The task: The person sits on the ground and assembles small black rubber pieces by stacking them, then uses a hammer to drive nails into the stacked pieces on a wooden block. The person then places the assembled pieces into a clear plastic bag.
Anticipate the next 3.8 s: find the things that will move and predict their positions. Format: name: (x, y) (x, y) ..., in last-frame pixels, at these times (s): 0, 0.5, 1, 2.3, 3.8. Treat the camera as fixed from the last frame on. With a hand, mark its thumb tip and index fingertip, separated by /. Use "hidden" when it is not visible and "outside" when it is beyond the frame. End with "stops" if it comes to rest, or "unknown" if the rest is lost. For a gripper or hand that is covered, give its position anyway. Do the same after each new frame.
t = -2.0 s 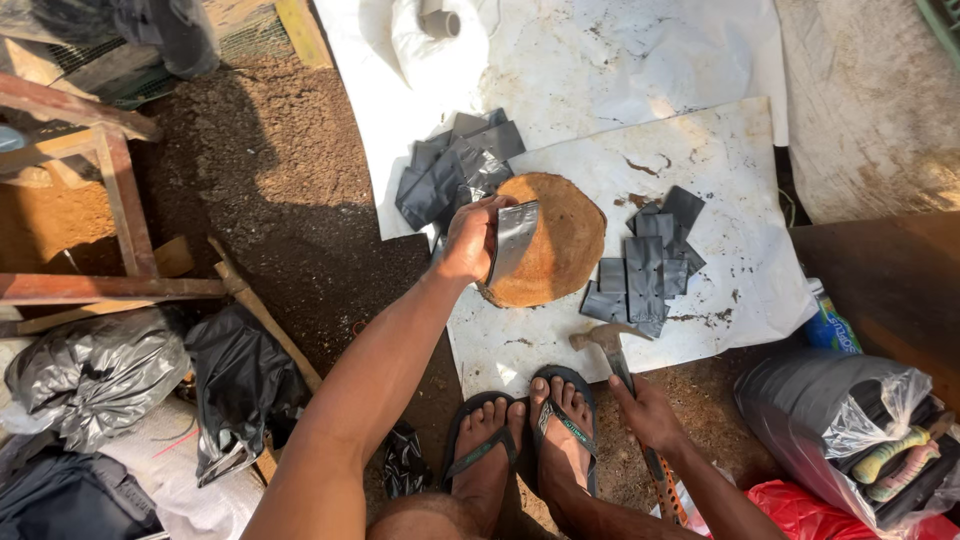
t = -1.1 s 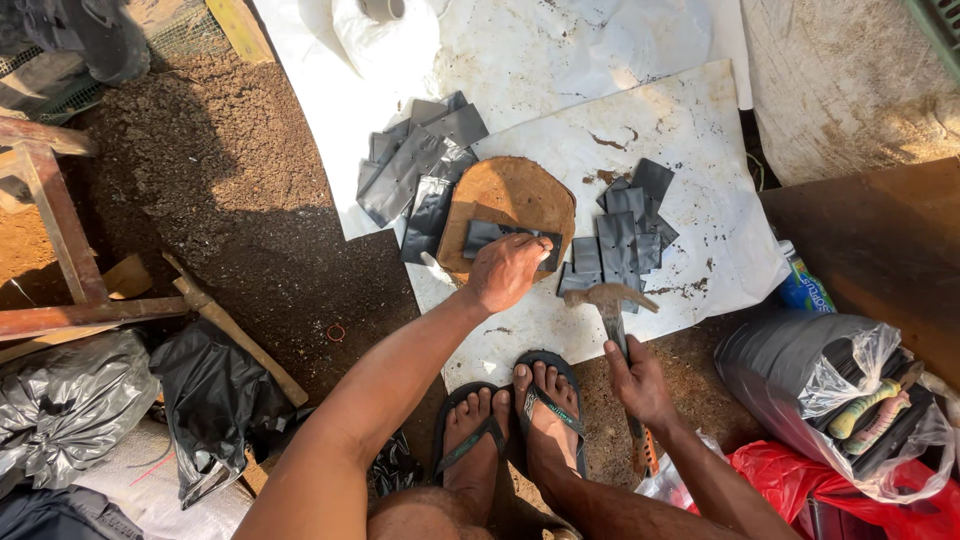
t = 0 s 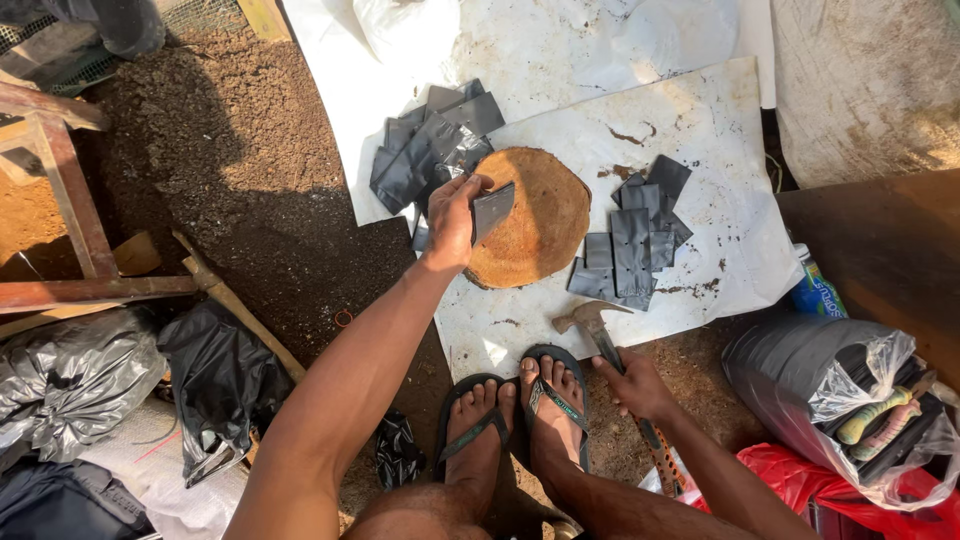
claw hammer with orange handle: (630, 387) (613, 391) (613, 391) (622, 392) (642, 338)
metal nail: hidden hidden hidden (555, 236) (519, 204)
black rectangular piece: (492, 212) (493, 233) (499, 243) (524, 243) (540, 237)
left hand: (473, 181)/(489, 187) (477, 193)/(491, 194) (489, 202)/(501, 202) (566, 242)/(554, 241) (535, 220)/(540, 225)
right hand: (595, 360)/(605, 375) (560, 284)/(550, 246) (554, 306)/(550, 293) (595, 375)/(625, 365) (626, 340)/(633, 355)

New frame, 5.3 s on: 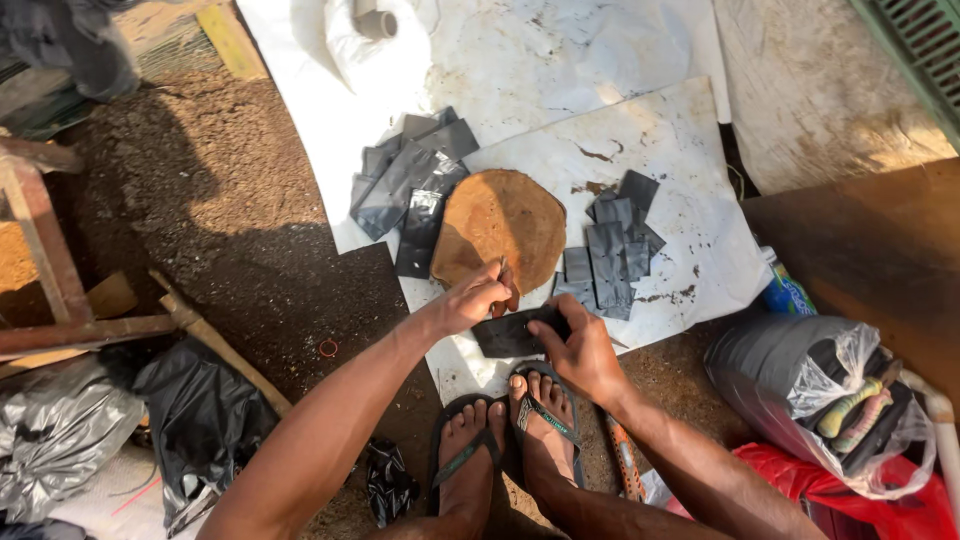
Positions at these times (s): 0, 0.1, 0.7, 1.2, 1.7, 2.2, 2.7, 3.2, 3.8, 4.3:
claw hammer with orange handle: (615, 428) (615, 428) (615, 428) (615, 428) (615, 428) (615, 428) (615, 428) (615, 428) (615, 428) (621, 405)
metal nail: (501, 270) (506, 273) hidden hidden hidden hidden (526, 236) (538, 247) stops
black rectangular piece: (519, 330) (524, 325) (406, 184) (397, 201) stops
black rectangular piece: (607, 258) (607, 258) (609, 252) (609, 255) (528, 276) (510, 260) stops
left hand: (517, 300)/(511, 297) (521, 325)/(504, 296) (427, 178)/(419, 206) (501, 267)/(491, 252) (501, 271)/(495, 261) (448, 240)/(448, 231) (536, 242)/(537, 237) (537, 244)/(540, 240) (539, 249)/(541, 246) (538, 258)/(544, 251)
right hand: (534, 326)/(544, 317) (545, 314)/(551, 310) (598, 284)/(637, 273) (618, 273)/(624, 271) (551, 287)/(550, 274) (562, 277)/(573, 258) (557, 305)/(557, 271) (557, 305)/(557, 271) (556, 310)/(555, 271) (594, 351)/(614, 358)

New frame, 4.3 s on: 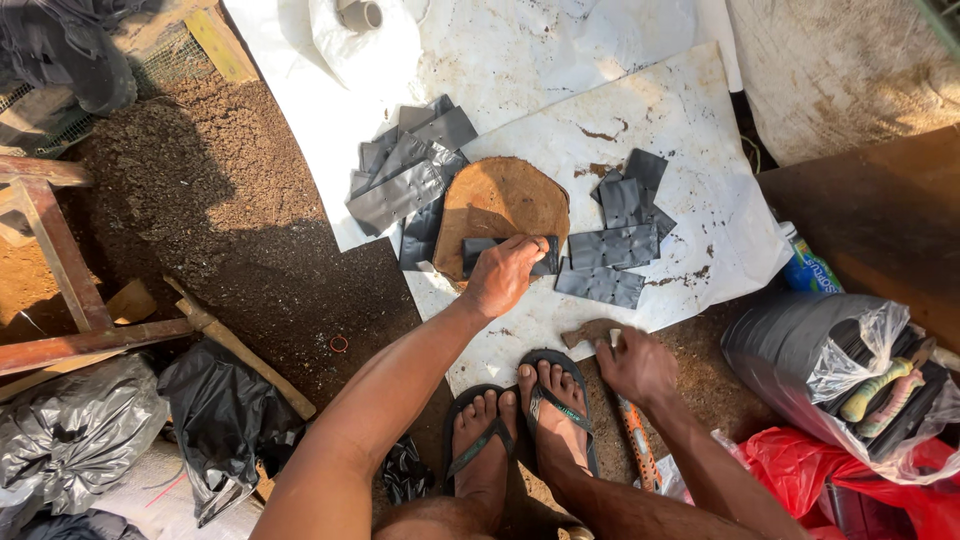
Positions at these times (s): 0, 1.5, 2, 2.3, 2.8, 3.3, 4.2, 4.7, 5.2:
claw hammer with orange handle: (626, 402) (654, 318) (625, 312) (602, 311) (628, 393) (628, 404) stops
metal nail: (538, 247) (541, 250) (537, 255) (511, 235) (468, 200) hidden hidden hidden (487, 243)
black rectangular piece: (510, 256) (507, 260) (504, 262) (505, 265) (488, 242) (506, 285) (512, 306) (400, 180) (393, 198)
black rectangular piece: (614, 247) (614, 247) (614, 247) (614, 247) (614, 247) (614, 247) (614, 247) (617, 248) (632, 254)
left hand: (536, 254)/(543, 247) (524, 268)/(545, 252) (527, 270)/(544, 255) (530, 272)/(543, 257) (475, 214)/(487, 210) (515, 246)/(524, 256) (505, 303)/(489, 278) (450, 198)/(441, 221) (514, 259)/(507, 246)
right hand: (600, 346)/(620, 353) (638, 325)/(636, 317) (621, 324)/(624, 314) (600, 321)/(614, 327) (610, 372)/(617, 399) (567, 346)/(581, 316) (560, 288)/(555, 287) (630, 257)/(670, 233) (636, 255)/(644, 251)

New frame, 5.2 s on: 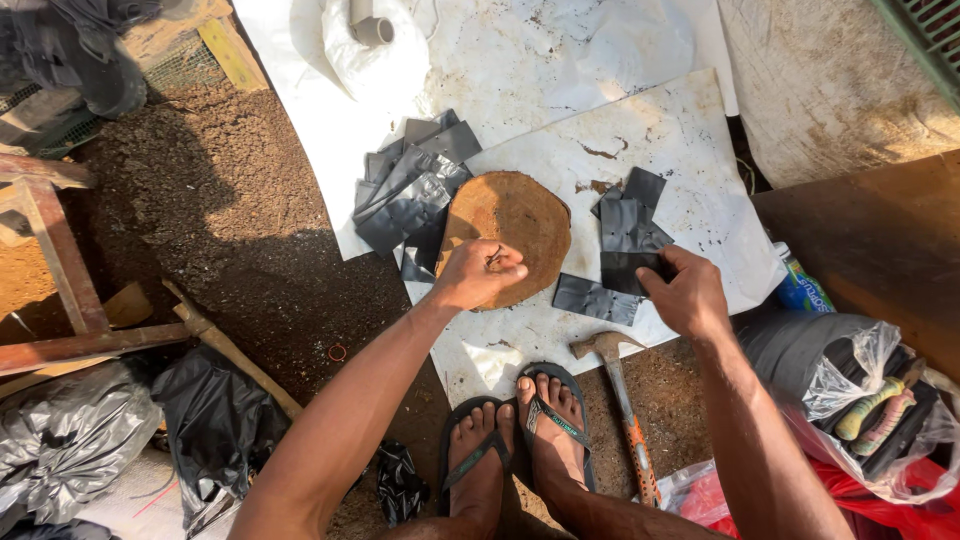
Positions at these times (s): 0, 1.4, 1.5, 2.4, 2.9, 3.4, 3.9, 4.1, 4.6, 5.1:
claw hammer with orange handle: (627, 413) (627, 413) (627, 413) (627, 413) (629, 412) (630, 414) (631, 415) (637, 416) (644, 297) (608, 306)
metal nail: (495, 256) (536, 248) (538, 250) (534, 252) (538, 256) (538, 259) (540, 259) (547, 256) (542, 255) hidden
black rectangular piece: (638, 272) (517, 263) (517, 261) (518, 261) (513, 261) (514, 264) (512, 264) (511, 265) stops
left hand: (522, 273)/(514, 260) (539, 246)/(541, 243) (540, 248)/(542, 246) (536, 247)/(536, 248) (537, 260)/(544, 253) (536, 261)/(543, 252) (540, 260)/(546, 252) (540, 265)/(550, 254) (533, 273)/(548, 255) (531, 276)/(545, 261)
right hand: (642, 273)/(649, 269) (563, 310)/(569, 292) (563, 311)/(568, 294) (573, 323)/(579, 309) (618, 358)/(642, 367) (614, 398)/(631, 398) (616, 404)/(628, 398) (619, 402)/(619, 404) (640, 312)/(638, 296) (606, 320)/(618, 311)

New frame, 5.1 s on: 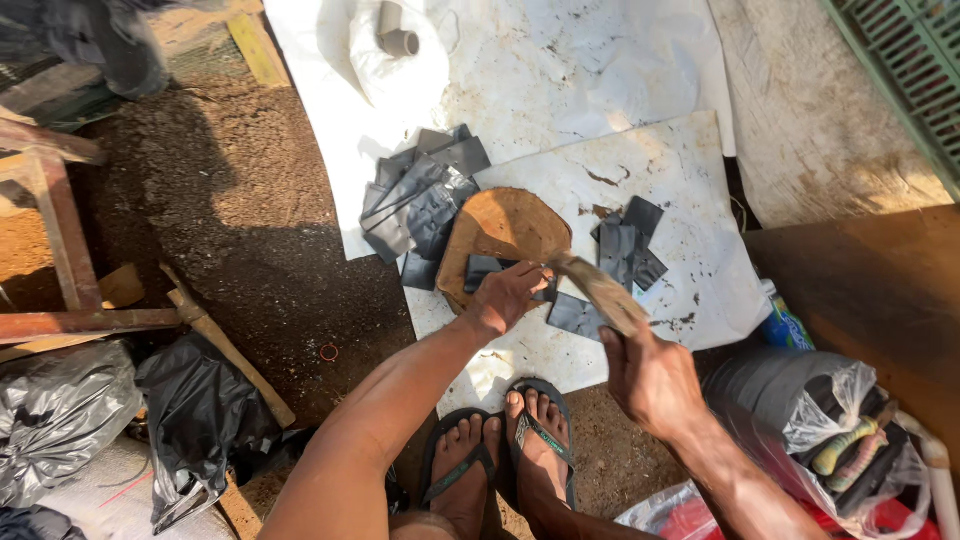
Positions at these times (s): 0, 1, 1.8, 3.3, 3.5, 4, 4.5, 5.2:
claw hammer with orange handle: (618, 318) (613, 453) (640, 441) stops
metal nail: hidden hidden (509, 281) hidden (482, 247) (457, 228) (540, 265) (541, 265)
black rectangular piece: (510, 279) (495, 270) (513, 369) (422, 198) stops
black rectangular piece: (617, 252) (617, 252) (617, 252) (534, 279) (536, 271) (518, 275) stops
left hand: (533, 288)/(549, 273) (487, 222)/(499, 230) (508, 294)/(505, 308) (497, 281)/(498, 246) (492, 277)/(475, 267) (458, 235)/(460, 242) (545, 265)/(545, 261) (541, 263)/(544, 260)
right hand: (608, 334)/(619, 326) (589, 421)/(617, 435) (539, 361)/(548, 355) (567, 288)/(570, 272) (572, 291)/(580, 275) (573, 295)/(578, 291) (576, 339)/(577, 341) (588, 352)/(586, 352)

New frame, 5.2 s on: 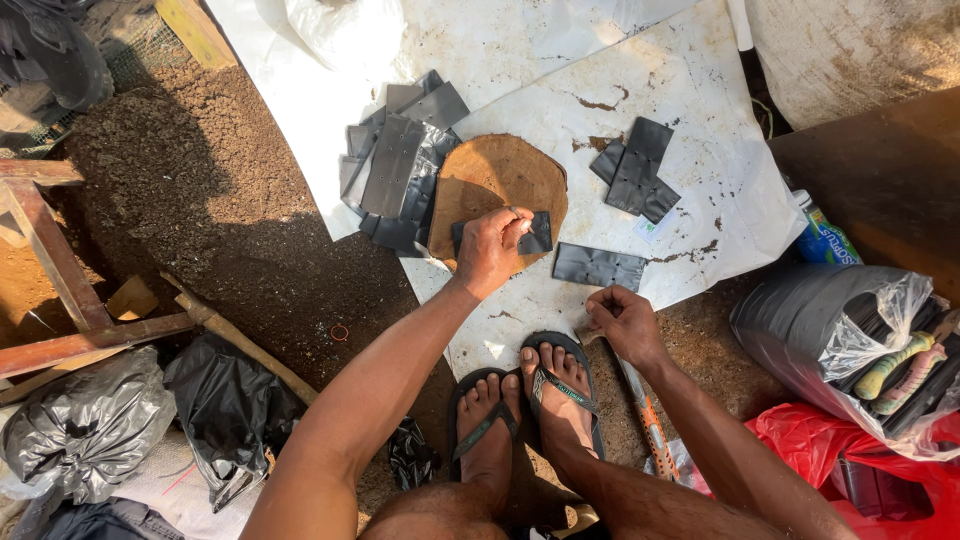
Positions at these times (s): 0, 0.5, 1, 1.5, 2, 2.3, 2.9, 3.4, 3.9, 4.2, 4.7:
claw hammer with orange handle: (641, 396) (641, 396) (630, 395) (631, 386) (625, 287) (579, 292) (594, 286) (632, 387) (606, 399) stops
metal nail: (525, 224) (524, 226) (528, 224) (528, 229) (531, 232) (532, 237) (534, 247) (535, 255) (508, 204) (507, 230) (473, 215)
black rectangular piece: (502, 235) (500, 238) (498, 237) (496, 242) (498, 244) (500, 245) (501, 248) (492, 253) (511, 264) (496, 304) (490, 272)
left hand: (525, 222)/(528, 218) (527, 223)/(526, 221) (530, 235)/(532, 225) (524, 234)/(533, 227) (528, 250)/(537, 233) (522, 244)/(541, 229) (525, 249)/(539, 233) (521, 267)/(534, 259) (517, 219)/(524, 235) (521, 239)/(507, 261) (497, 263)/(467, 249)
right hand: (591, 306)/(590, 307) (618, 328)/(615, 329) (619, 381)/(643, 380) (623, 371)/(622, 373) (645, 285)/(647, 282) (592, 285)/(604, 291) (599, 295)/(615, 280) (607, 359)/(618, 378) (543, 279)/(557, 232) (513, 284)/(523, 274) (523, 252)/(513, 251)

